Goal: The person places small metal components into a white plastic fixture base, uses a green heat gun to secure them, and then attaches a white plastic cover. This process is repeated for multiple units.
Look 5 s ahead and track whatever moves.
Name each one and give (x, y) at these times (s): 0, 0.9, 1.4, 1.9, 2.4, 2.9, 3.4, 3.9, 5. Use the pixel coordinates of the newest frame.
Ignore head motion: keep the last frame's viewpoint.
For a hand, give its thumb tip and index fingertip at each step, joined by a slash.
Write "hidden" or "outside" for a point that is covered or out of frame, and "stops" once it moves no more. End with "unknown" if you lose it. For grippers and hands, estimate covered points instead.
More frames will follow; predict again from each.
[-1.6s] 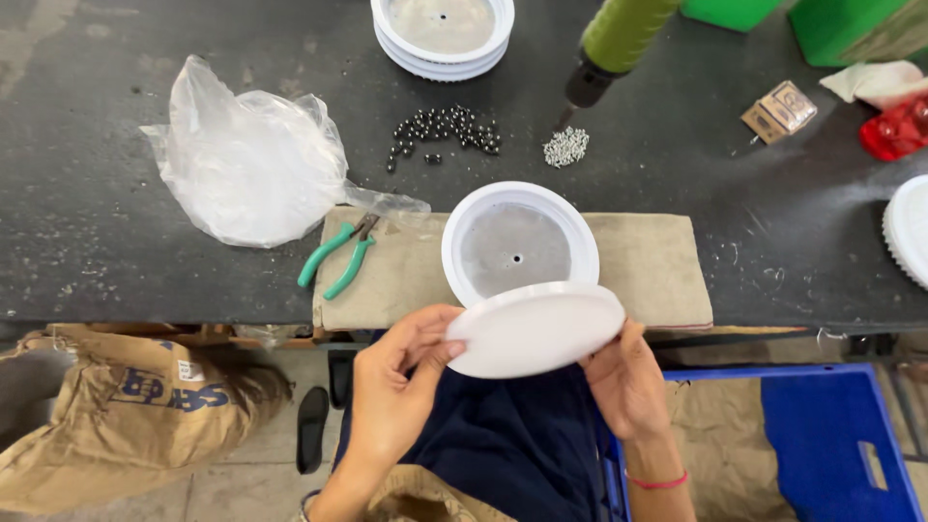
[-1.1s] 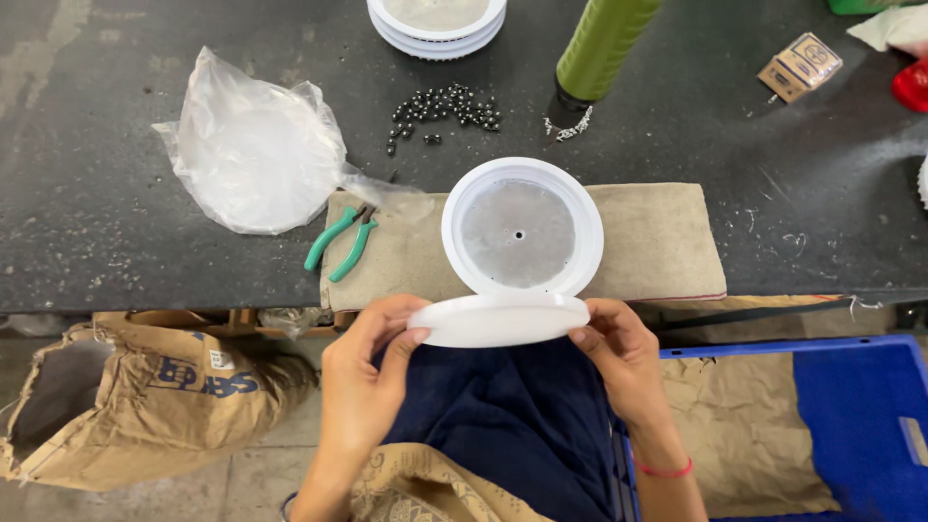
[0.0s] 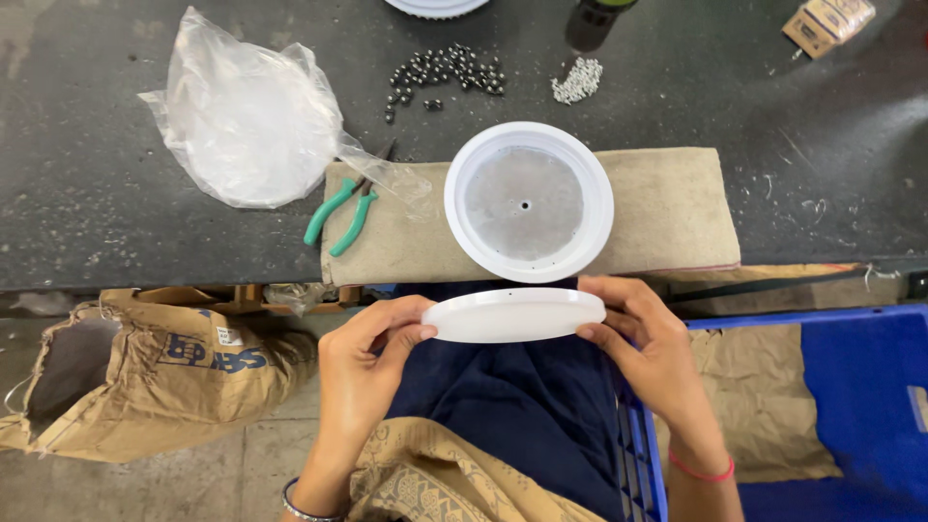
white round cover disc: (513, 316) (535, 262) (534, 201) (530, 191) (530, 196) (523, 224) (539, 239) hidden hidden
white round ribbed fixture base: (528, 202) (528, 202) (528, 202) (528, 202) (529, 201) (522, 228) (536, 222) (519, 262) (508, 274)
left hand: (424, 328)/(427, 307) (455, 264)/(451, 229) (481, 217)/(460, 179) (483, 217)/(457, 175) (481, 216)/(449, 170) (490, 200)/(444, 189) (491, 252)/(464, 203) (492, 295)/(514, 259) (497, 314)/(511, 283)
right hand: (587, 328)/(590, 289) (621, 273)/(623, 255) (612, 202)/(614, 182) (608, 201)/(611, 180) (613, 200)/(614, 181) (598, 258)/(604, 226) (578, 250)/(650, 149) (543, 278)/(544, 240) (539, 295)/(535, 260)

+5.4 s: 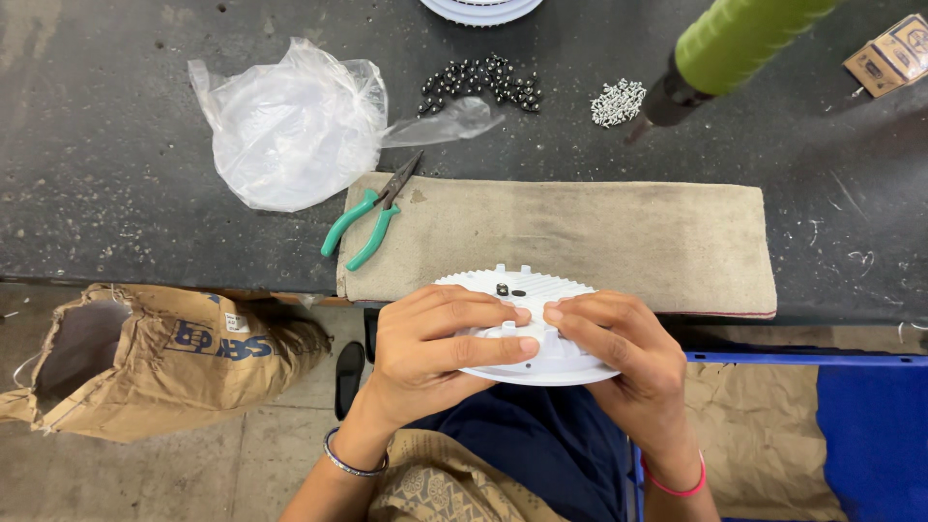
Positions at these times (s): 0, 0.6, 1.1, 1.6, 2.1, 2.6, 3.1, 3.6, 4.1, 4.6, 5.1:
white round ribbed fixture base: (528, 322) (529, 322) (528, 322) (531, 323) (531, 323) (528, 322) (531, 317) (524, 244) (511, 236) (591, 293) (589, 293)
left hand: (522, 371)/(531, 342) (522, 371)/(531, 342) (517, 371)/(530, 344) (521, 371)/(534, 346) (508, 365)/(528, 347) (504, 360)/(524, 345) (503, 351)/(526, 335) (496, 263)/(492, 232) (479, 251)/(472, 214) (542, 321)/(572, 294) (541, 319)/(564, 296)
right hand: (562, 347)/(559, 315) (561, 344)/(558, 312) (561, 345)/(558, 313) (561, 344)/(560, 312) (558, 344)/(556, 309) (556, 345)/(550, 307) (559, 337)/(556, 299) (528, 293)/(634, 223) (528, 280)/(610, 231) (659, 144)/(659, 136) (623, 125)/(628, 124)

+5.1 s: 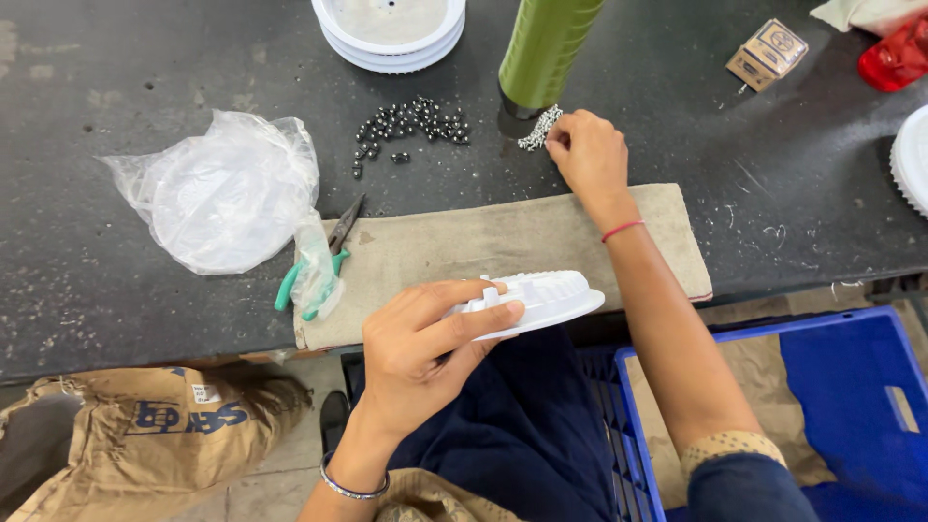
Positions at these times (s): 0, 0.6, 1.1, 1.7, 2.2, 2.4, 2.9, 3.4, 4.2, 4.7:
white round ribbed fixture base: (528, 302) (529, 312) (499, 330) (489, 330) (518, 321) (517, 319) (509, 310) (507, 310) (503, 294) (476, 294)
green electric screwdriver: (545, 51) (545, 51) (545, 51) (545, 51) outside outside (823, 242) (812, 233) (813, 197) outside
left hand: (496, 334)/(510, 308) (495, 346)/(515, 318) (491, 355)/(491, 313) (489, 354)/(489, 309) (493, 346)/(495, 310) (492, 346)/(495, 312) (490, 338)/(494, 312) (492, 339)/(493, 313) (510, 312)/(469, 238) (456, 318)/(431, 275)
right hand: (551, 141)/(555, 139) (552, 144)/(551, 139) (546, 351)/(521, 337) (540, 355)/(511, 347) (509, 59)/outside outside (875, 257)/(742, 297) (750, 244)/(695, 294) (605, 227)/(630, 262) (630, 136)/(633, 68)

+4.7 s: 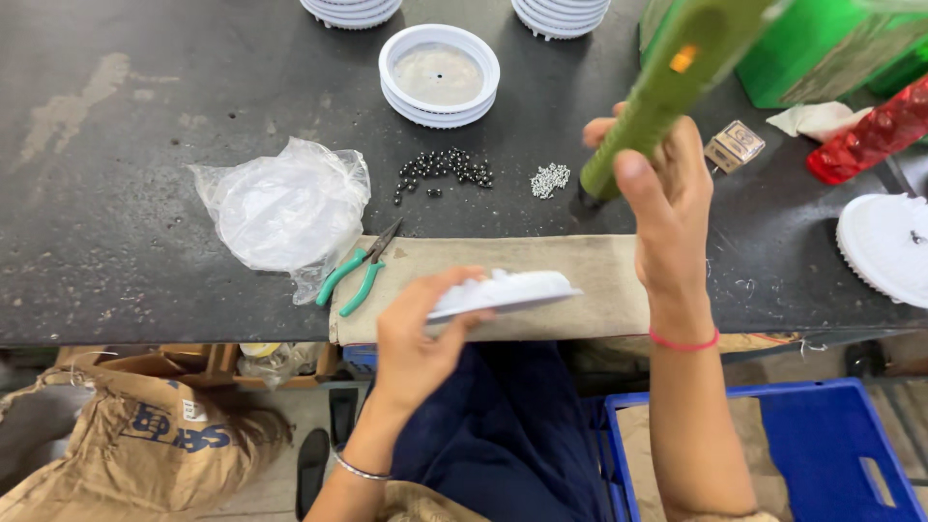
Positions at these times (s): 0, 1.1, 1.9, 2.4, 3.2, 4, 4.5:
white round ribbed fixture base: (503, 291) (513, 326) (535, 322) (544, 308) (531, 324) (514, 330) (513, 328)
green electric screwdriver: (670, 80) (545, 105) stops
left hand: (484, 312)/(470, 271) (496, 347)/(507, 322) (503, 352)/(528, 322) (511, 336)/(533, 302) (515, 352)/(520, 307) (516, 354)/(519, 303) (518, 351)/(519, 297)
right hand: (632, 171)/(634, 130) (560, 350)/(530, 308) (620, 364)/(662, 317) (559, 201)/(561, 192) (601, 272)/(600, 261) (558, 357)/(543, 341) (559, 352)/(541, 334)

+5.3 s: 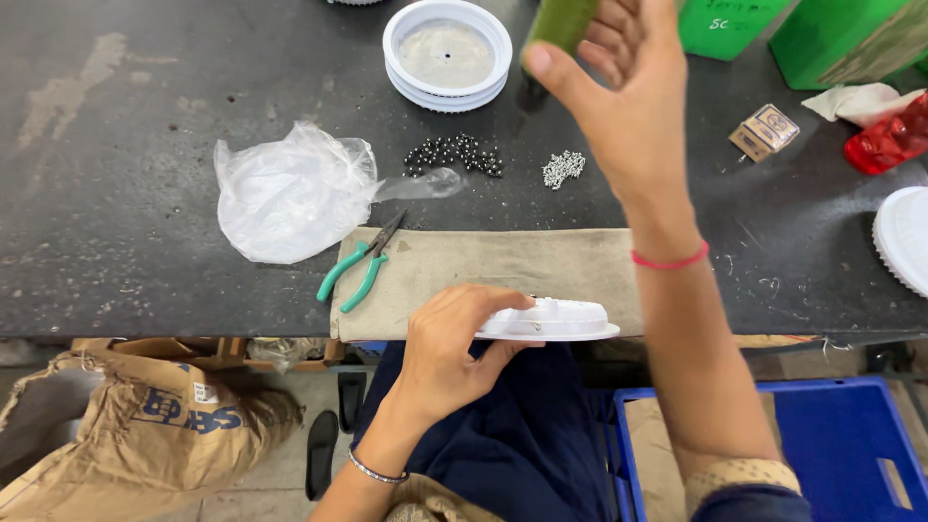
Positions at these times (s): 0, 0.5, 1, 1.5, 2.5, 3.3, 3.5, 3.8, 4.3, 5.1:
white round cover disc: hidden hidden hidden hidden hidden hidden hidden (551, 284) (780, 251) (816, 233)
white round ribbed fixture base: (545, 319) (542, 319) (546, 322) (543, 320) (536, 311) (531, 334) (525, 327) (551, 286) (779, 254) (815, 236)
green electric screwdriver: (558, 36) (786, 277) (785, 243) (782, 231) (764, 235) (707, 107) (714, 76) stops
left hand: (529, 339)/(522, 301) (528, 343)/(527, 306) (530, 346)/(532, 313) (532, 345)/(533, 312) (537, 330)/(518, 263) (503, 349)/(503, 310) (485, 345)/(478, 311) (484, 276)/(484, 246) (477, 301)/(460, 256) (431, 259)/(416, 227)
right hand: (545, 47)/outside (898, 207)/(811, 250) (743, 225)/(705, 269) (721, 218)/(693, 269) (697, 220)/(697, 269) (611, 110)/(616, 133) (660, 191)/(644, 156) (615, 351)/(598, 306) (790, 291)/(772, 278) (729, 169)/(745, 156)

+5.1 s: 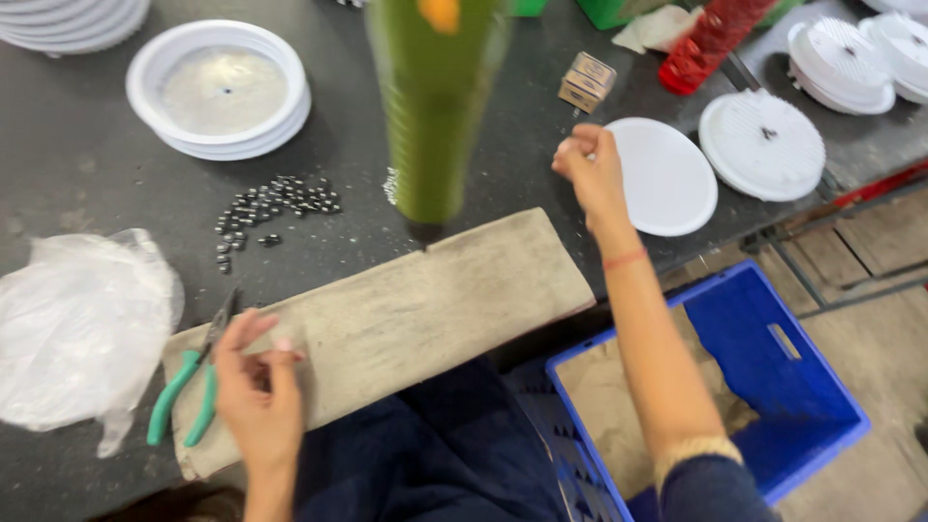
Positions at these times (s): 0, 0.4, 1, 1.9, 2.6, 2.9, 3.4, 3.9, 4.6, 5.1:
white round ribbed fixture base: (218, 83) (218, 83) (218, 83) (206, 72) (314, 456) (388, 389) (401, 382) (392, 325) stops
green electric screwdriver: (432, 109) (432, 109) (432, 109) (432, 109) (432, 109) (432, 109) (432, 109) (432, 109) (432, 109) (579, 170)
left hand: (284, 344)/(252, 315) (309, 335)/(292, 315) (293, 283)/(274, 262) (158, 64)/(159, 69) (169, 496)/(186, 408) (278, 449)/(305, 471) (310, 390)/(316, 390) (313, 344)/(260, 306) (401, 402)/(309, 322) (256, 262)/(261, 248)
right hand: (564, 139)/(574, 121) (560, 31)/(559, 18) (479, 240)/(470, 230) (491, 236)/(482, 231) (410, 432)/(393, 435) (467, 392)/(464, 358) (487, 368)/(470, 353) (508, 324)/(510, 307) (412, 291)/(443, 147) (504, 168)/(521, 177)

